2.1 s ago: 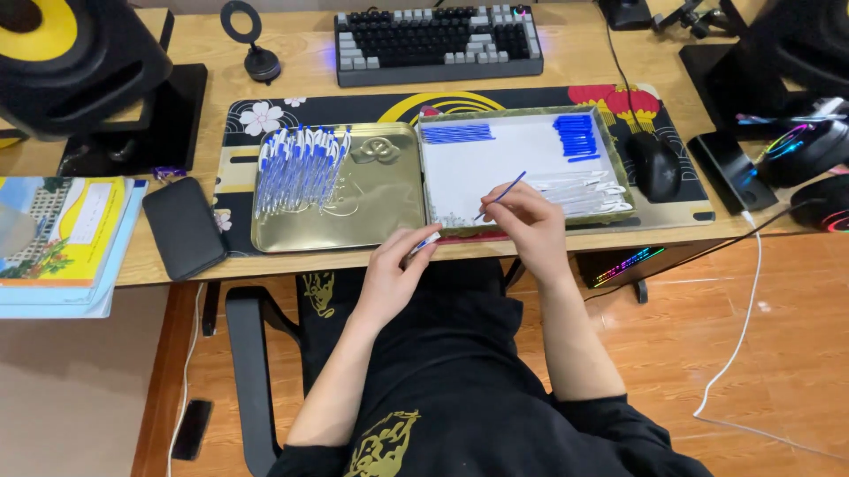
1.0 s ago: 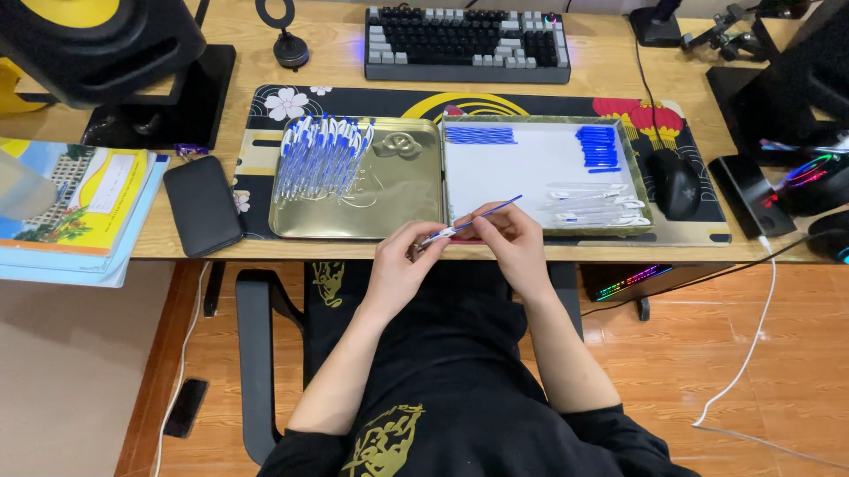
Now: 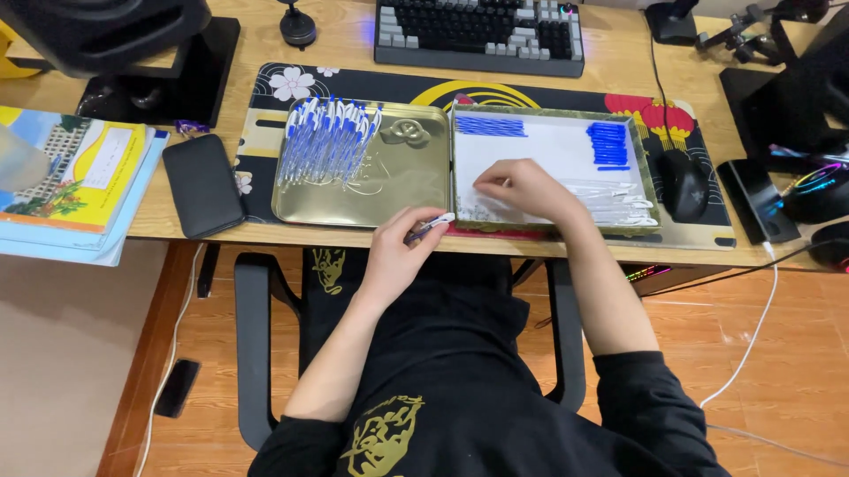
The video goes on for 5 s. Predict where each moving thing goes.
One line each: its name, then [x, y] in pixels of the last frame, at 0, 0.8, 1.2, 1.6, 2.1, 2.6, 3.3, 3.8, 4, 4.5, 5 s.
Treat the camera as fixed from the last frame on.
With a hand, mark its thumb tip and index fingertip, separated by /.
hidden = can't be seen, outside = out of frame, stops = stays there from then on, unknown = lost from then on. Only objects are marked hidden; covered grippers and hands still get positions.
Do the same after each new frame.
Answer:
clear pen barrel with white clip: [430, 225] [433, 229] [433, 228] [442, 245] [437, 243] stops
blue pen plunger: hidden hidden [595, 142] [493, 228] [473, 226] [477, 226] [460, 232] [476, 219] [457, 232] [473, 230] [466, 225]
left hand: [446, 226]/[446, 212] [450, 230]/[453, 215] [447, 228]/[449, 206] [461, 242]/[467, 228] [464, 239]/[466, 227] [462, 239]/[463, 229] [453, 233]/[458, 226] [449, 232]/[453, 217] [451, 236]/[455, 221] stops
right hand: [477, 191]/[473, 189] [612, 165]/[614, 157] [580, 148]/[581, 131] [499, 222]/[496, 215] [478, 225]/[477, 213] [470, 229]/[471, 224] [467, 234]/[462, 228] [486, 213]/[472, 200] [463, 239]/[455, 214] [470, 230]/[466, 227] [475, 223]/[468, 213]

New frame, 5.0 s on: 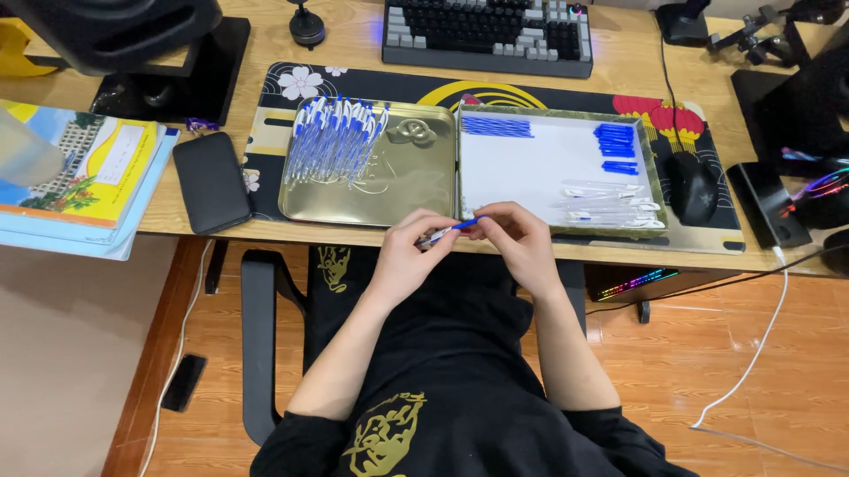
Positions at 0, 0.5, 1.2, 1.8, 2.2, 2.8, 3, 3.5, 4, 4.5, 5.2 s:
clear pen barrel with white clip: [435, 237] [441, 239] [447, 232] [439, 224] [450, 226] [448, 223] [444, 223] [445, 220] [444, 225] [446, 226] [308, 130]
left hand: [456, 235]/[458, 223] [462, 239]/[462, 220] [460, 238]/[461, 215] [446, 231]/[435, 212] [453, 234]/[444, 224] [455, 231]/[443, 217] [456, 229]/[445, 217] [450, 227]/[436, 218] [452, 230]/[437, 220] [454, 232]/[441, 224] [311, 134]/[309, 123]
right hand: [477, 220]/[471, 210] [471, 228]/[466, 222] [470, 227]/[466, 221] [479, 223]/[468, 234] [518, 208]/[497, 220] [497, 220]/[479, 222] [490, 228]/[471, 221] [495, 224]/[475, 216] [488, 230]/[468, 223] [494, 220]/[477, 227] [486, 225]/[470, 231]

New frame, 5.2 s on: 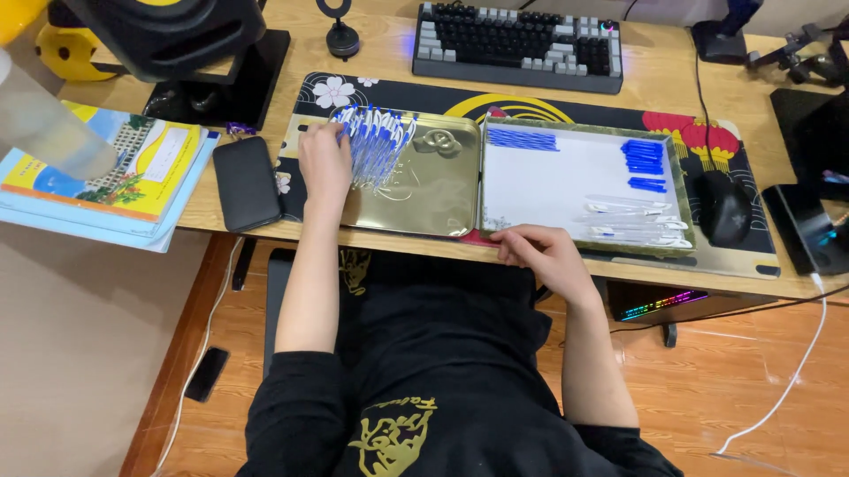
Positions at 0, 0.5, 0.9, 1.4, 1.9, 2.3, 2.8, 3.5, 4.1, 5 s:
clear pen barrel with white clip: hidden hidden [629, 207] [585, 180] [467, 162] [445, 175] [398, 193] [464, 233] [467, 230] [458, 228]
left hand: [343, 140]/[342, 130] [360, 137]/[360, 132] [383, 150]/[384, 147] [472, 172]/[477, 167] [452, 182]/[456, 161] [427, 196]/[427, 177] [407, 196]/[407, 187] [477, 237]/[462, 229] [476, 232]/[465, 224] [473, 229]/[460, 222]
right hand: [508, 235]/[491, 239] [562, 212]/[553, 212] [618, 213]/[612, 208] [588, 178]/[588, 139] [512, 203]/[503, 197] [503, 192]/[493, 191] [512, 189]/[510, 189] [495, 230]/[498, 224] [495, 230]/[497, 224] [533, 147]/[530, 142]

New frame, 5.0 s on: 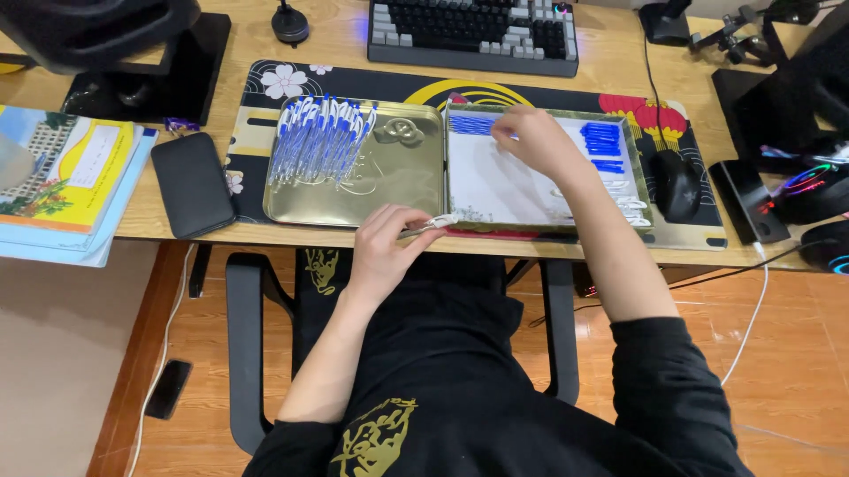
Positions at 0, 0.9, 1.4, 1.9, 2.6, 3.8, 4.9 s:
clear pen barrel with white clip: [427, 227] [421, 218] [419, 221] [427, 225] [426, 224] [423, 223] [389, 206]
left hand: [443, 226]/[429, 221] [433, 222]/[421, 216] [437, 225]/[437, 212] [437, 228]/[450, 210] [435, 228]/[446, 208] [435, 227]/[440, 206] [391, 204]/[396, 195]
right hand: [498, 138]/[495, 133] [504, 135]/[502, 119] [473, 197]/[468, 195] [480, 187]/[483, 174] [460, 198]/[462, 191] [627, 153]/[625, 153] [594, 150]/[587, 131]

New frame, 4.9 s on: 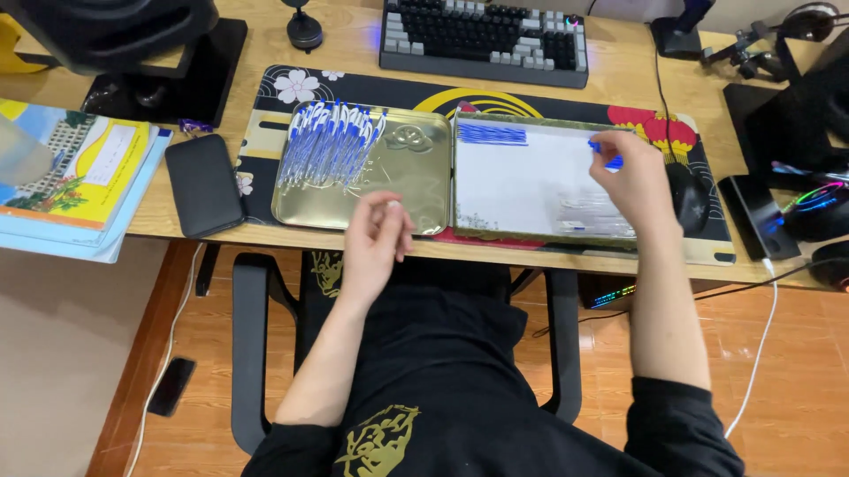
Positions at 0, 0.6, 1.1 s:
clear pen barrel with white clip: [393, 209] [431, 253] [431, 248]
blue pen plunger: [606, 155] [473, 234] [475, 229]
left hand: [395, 208]/[400, 199] [452, 249]/[460, 249] [458, 244]/[461, 239]
right hand: [599, 160]/[592, 141] [474, 228]/[473, 214] [474, 226]/[473, 216]

